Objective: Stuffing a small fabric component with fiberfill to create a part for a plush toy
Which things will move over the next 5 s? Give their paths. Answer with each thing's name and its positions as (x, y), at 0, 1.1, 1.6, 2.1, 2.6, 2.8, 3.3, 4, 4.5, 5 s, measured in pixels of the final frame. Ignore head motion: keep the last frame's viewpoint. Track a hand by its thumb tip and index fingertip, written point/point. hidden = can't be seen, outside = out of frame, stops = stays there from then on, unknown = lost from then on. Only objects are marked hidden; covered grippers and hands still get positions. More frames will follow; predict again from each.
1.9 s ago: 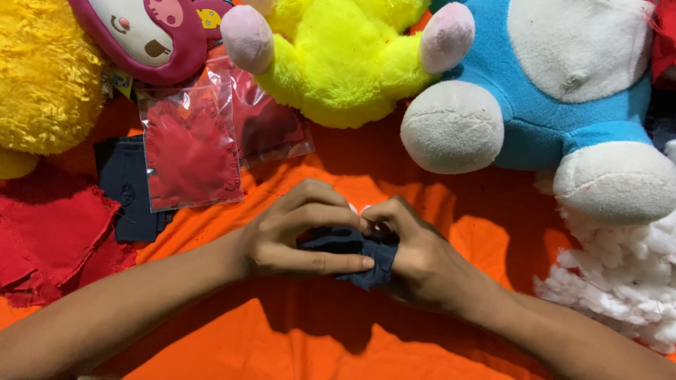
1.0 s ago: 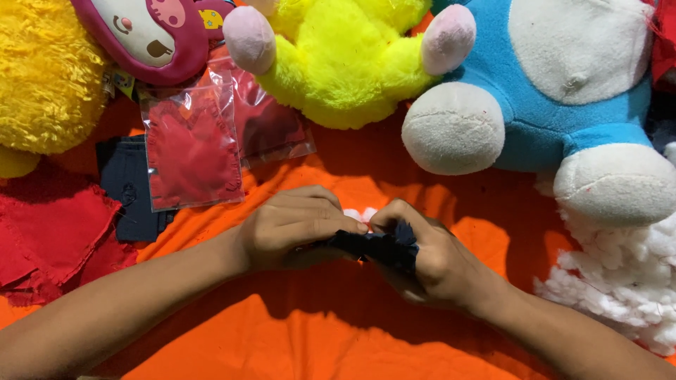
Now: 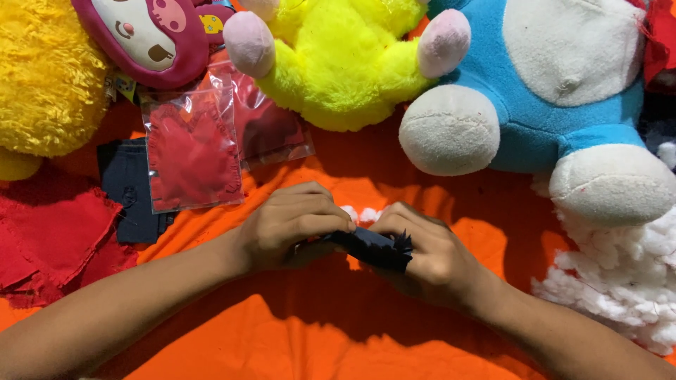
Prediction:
navy fabric pouch: (364, 247) (331, 191) (328, 186) (314, 201) (329, 202) (333, 209) (336, 219) (339, 217) (354, 226) (356, 230)
white fiberfill tuft: hidden hidden (389, 209) (414, 219) (420, 225) (403, 231) (392, 225) hidden hidden hidden
left hand: (347, 244)/(356, 227) (303, 187)/(303, 179) (312, 194)/(305, 154) (292, 199)/(304, 168) (344, 235)/(308, 181) (349, 245)/(312, 188) (349, 252)/(313, 199) (339, 228)/(322, 195) (347, 239)/(341, 206) (347, 235)/(346, 211)
right hand: (360, 235)/(368, 254) (353, 238)/(359, 214) (395, 217)/(393, 219) (404, 215)/(403, 202) (432, 253)/(416, 208) (405, 245)/(421, 229) (381, 238)/(394, 220) (385, 242)/(394, 232) (362, 238)/(366, 246) (354, 238)/(368, 253)

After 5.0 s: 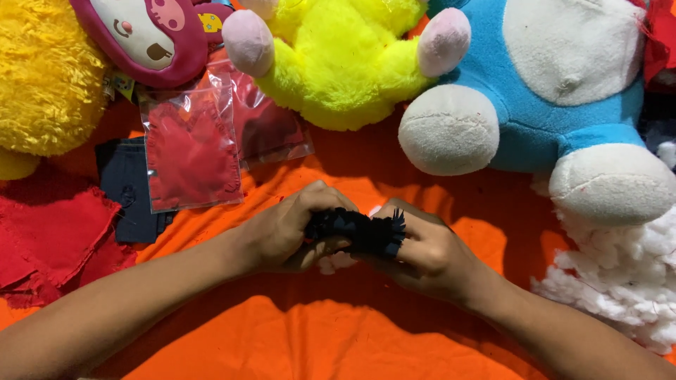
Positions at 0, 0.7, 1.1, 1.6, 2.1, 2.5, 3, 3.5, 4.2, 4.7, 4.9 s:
navy fabric pouch: (356, 230) (353, 230) (353, 231) (353, 228) (355, 234) (361, 231) (323, 185) (329, 218) (333, 215) (340, 226) (341, 228)
white fiberfill tuft: hidden hidden hidden hidden hidden hidden hidden hidden (402, 222) (380, 239) (376, 240)
left hand: (347, 236)/(346, 211) (345, 231)/(340, 209) (344, 233)/(340, 213) (346, 229)/(339, 208) (349, 233)/(347, 220) (356, 276)/(353, 207) (336, 191)/(314, 172) (353, 213)/(356, 152) (351, 221)/(358, 170) (346, 240)/(359, 184) (348, 243)/(362, 187)
right hand: (354, 239)/(368, 253) (364, 235)/(378, 256) (361, 238)/(368, 252) (361, 236)/(377, 255) (358, 234)/(366, 248) (374, 227)/(376, 244) (353, 249)/(369, 243) (373, 223)/(375, 232) (409, 223)/(402, 212) (388, 237)/(386, 239) (390, 233)/(384, 242)

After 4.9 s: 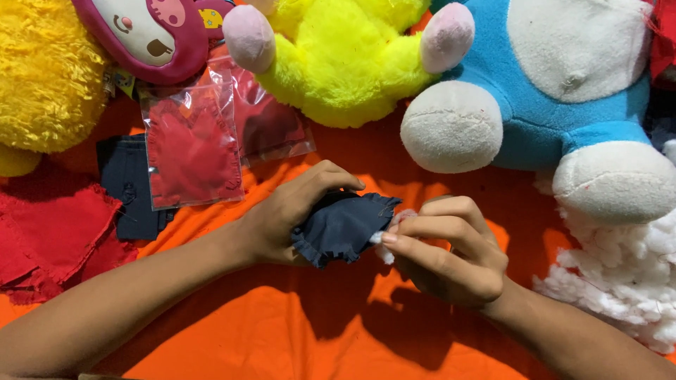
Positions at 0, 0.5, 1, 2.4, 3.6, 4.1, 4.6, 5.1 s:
navy fabric pouch: (342, 225) (342, 239) (346, 238) (335, 183) (350, 203) (371, 245) (376, 258) (383, 253)
left hand: (349, 241)/(363, 184) (344, 247)/(357, 189) (348, 245)/(356, 209) (344, 201)/(331, 169) (340, 225)/(347, 189) (350, 260)/(371, 216) (359, 268)/(351, 243) (364, 262)/(362, 236)
right hand: (392, 230)/(386, 239) (366, 255)/(379, 247) (390, 223)/(383, 243) (374, 220)/(359, 216) (394, 226)/(398, 213) (368, 240)/(361, 219) (358, 243)/(351, 224) (372, 253)/(368, 234)

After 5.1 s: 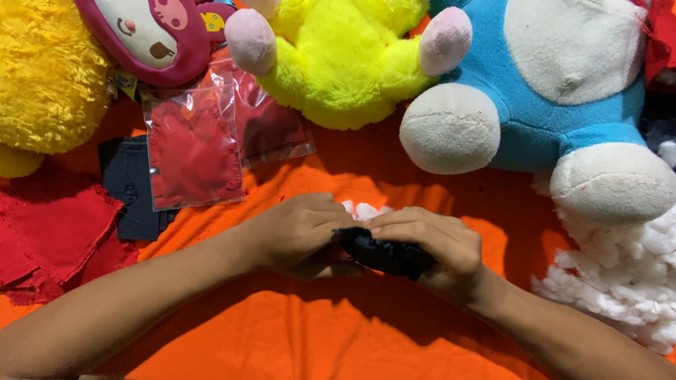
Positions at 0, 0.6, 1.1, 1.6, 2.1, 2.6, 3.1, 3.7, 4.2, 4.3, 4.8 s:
navy fabric pouch: (382, 252) (362, 214) (335, 170) (337, 172) (352, 188) (353, 204) (353, 219) (358, 228) (356, 229) (356, 224) (354, 217)
white fiberfill tuft: hidden hidden (391, 258) (389, 248) (392, 236) (397, 220) hidden hidden hidden hidden hidden
left hand: (363, 261)/(362, 235) (344, 228)/(358, 184) (326, 176)/(336, 150) (329, 181)/(331, 154) (352, 221)/(340, 149) (347, 212)/(351, 168) (349, 231)/(347, 204) (354, 237)/(356, 218) (350, 232)/(353, 217) (351, 223)/(349, 220) (348, 217)/(342, 217)
right hand: (372, 252)/(367, 234) (386, 223)/(393, 177) (420, 198)/(414, 187) (389, 254)/(397, 233) (385, 227)/(391, 213) (405, 235)/(407, 223) (391, 243)/(404, 230) (375, 233)/(376, 238) (365, 225)/(373, 233) (367, 233)/(378, 238) (389, 227)/(393, 243)

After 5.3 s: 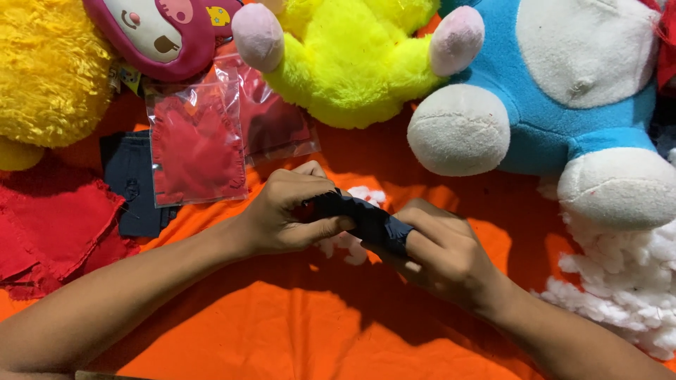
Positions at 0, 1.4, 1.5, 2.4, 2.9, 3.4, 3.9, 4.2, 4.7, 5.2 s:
navy fabric pouch: (359, 220) (302, 167) (306, 171) (328, 193) (343, 232) (357, 234) (361, 234) (362, 238) (362, 260) (355, 252)
white fiberfill tuft: hidden hidden hidden (385, 220) (376, 284) hidden hidden hidden hidden hidden
left hand: (356, 220)/(342, 222) (321, 173)/(308, 151) (328, 181)/(319, 141) (344, 226)/(345, 140) (340, 203)/(352, 189) (343, 235)/(356, 198) (344, 229)/(357, 195) (342, 238)/(360, 204) (344, 221)/(373, 213) (351, 253)/(365, 219)
right hand: (391, 228)/(396, 248) (357, 257)/(350, 204) (364, 247)/(352, 229) (391, 234)/(388, 221) (384, 279)/(389, 276) (391, 248)/(396, 235) (394, 265)/(392, 242) (374, 252)/(389, 242) (392, 241)/(387, 266) (393, 240)/(392, 265)

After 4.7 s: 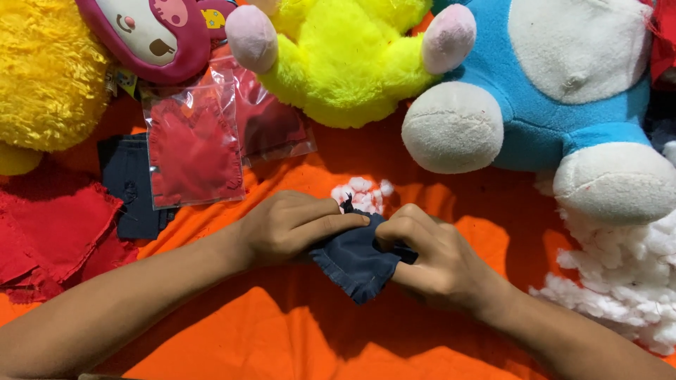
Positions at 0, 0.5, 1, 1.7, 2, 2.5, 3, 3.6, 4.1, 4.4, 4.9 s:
navy fabric pouch: (358, 258) (351, 250) (357, 240) (337, 181) (342, 184) (352, 214) (350, 212) (357, 232) (360, 237) (356, 231) (362, 234)
white fiberfill tuft: hidden hidden hidden hidden (411, 222) (390, 226) (398, 223) hidden hidden hidden hidden
left hand: (339, 219)/(368, 211) (346, 251)/(361, 217) (349, 241)/(356, 212) (327, 189)/(331, 156) (329, 189)/(328, 172) (344, 218)/(342, 190) (346, 207)/(352, 187) (349, 228)/(353, 203) (350, 229)/(359, 208) stops
right hand: (387, 238)/(383, 264) (387, 237)/(387, 262) (400, 219)/(389, 238) (387, 222)/(395, 220) (422, 235)/(407, 221) (397, 236)/(392, 228) (429, 221)/(408, 208) (374, 233)/(382, 235) (391, 220)/(378, 237) (379, 235)/(386, 248) (389, 210)/(381, 233)

